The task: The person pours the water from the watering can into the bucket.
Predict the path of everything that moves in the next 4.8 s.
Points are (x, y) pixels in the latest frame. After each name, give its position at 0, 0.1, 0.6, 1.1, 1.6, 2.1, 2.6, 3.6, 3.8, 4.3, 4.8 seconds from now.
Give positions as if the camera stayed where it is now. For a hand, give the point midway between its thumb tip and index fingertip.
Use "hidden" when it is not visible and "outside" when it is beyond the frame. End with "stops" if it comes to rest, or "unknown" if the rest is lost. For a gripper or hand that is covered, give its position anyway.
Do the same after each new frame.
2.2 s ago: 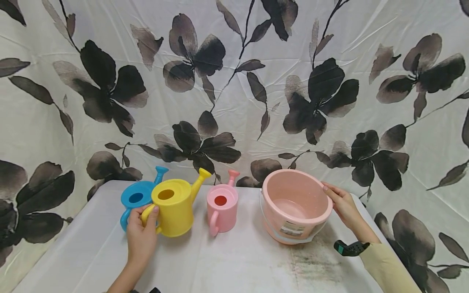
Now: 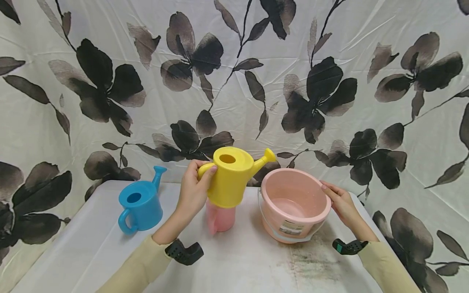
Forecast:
yellow watering can: (229, 177) (232, 177) (241, 174) (246, 173) (247, 175) (248, 176) (250, 175) stops
left hand: (207, 166) (209, 165) (221, 159) (227, 157) (231, 158) (233, 158) (237, 158) (240, 159) stops

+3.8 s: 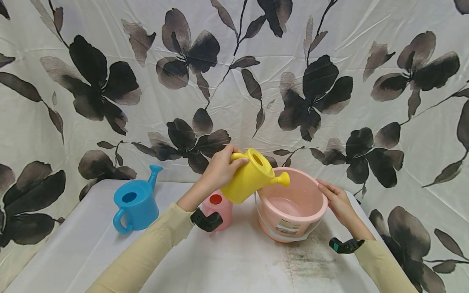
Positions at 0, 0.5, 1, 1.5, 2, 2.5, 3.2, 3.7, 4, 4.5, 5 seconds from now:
left hand: (237, 158) (238, 158) (240, 158) (241, 157) (242, 158) (242, 157) (243, 158) stops

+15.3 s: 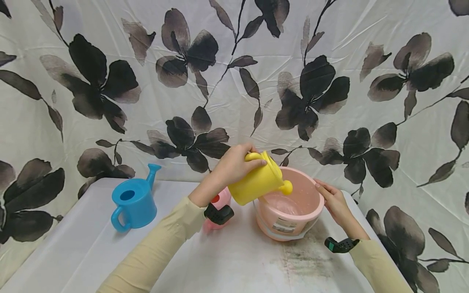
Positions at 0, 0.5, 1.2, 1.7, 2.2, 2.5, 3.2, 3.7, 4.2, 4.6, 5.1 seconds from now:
yellow watering can: (255, 179) (257, 178) (260, 177) stops
left hand: (253, 160) (255, 160) (259, 157) (260, 155) stops

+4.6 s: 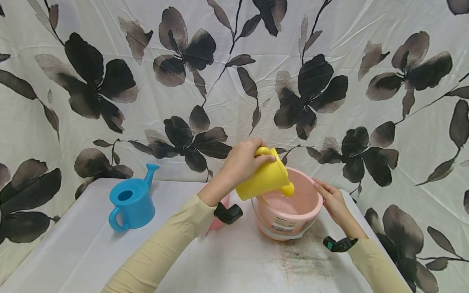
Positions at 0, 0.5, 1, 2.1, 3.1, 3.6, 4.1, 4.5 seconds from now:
yellow watering can: (262, 175) (260, 176) (260, 176) (261, 177) (261, 177) (259, 176) (257, 178) (253, 182)
left hand: (263, 155) (262, 155) (262, 156) (265, 157) (265, 158) (257, 156) (246, 158) (238, 164)

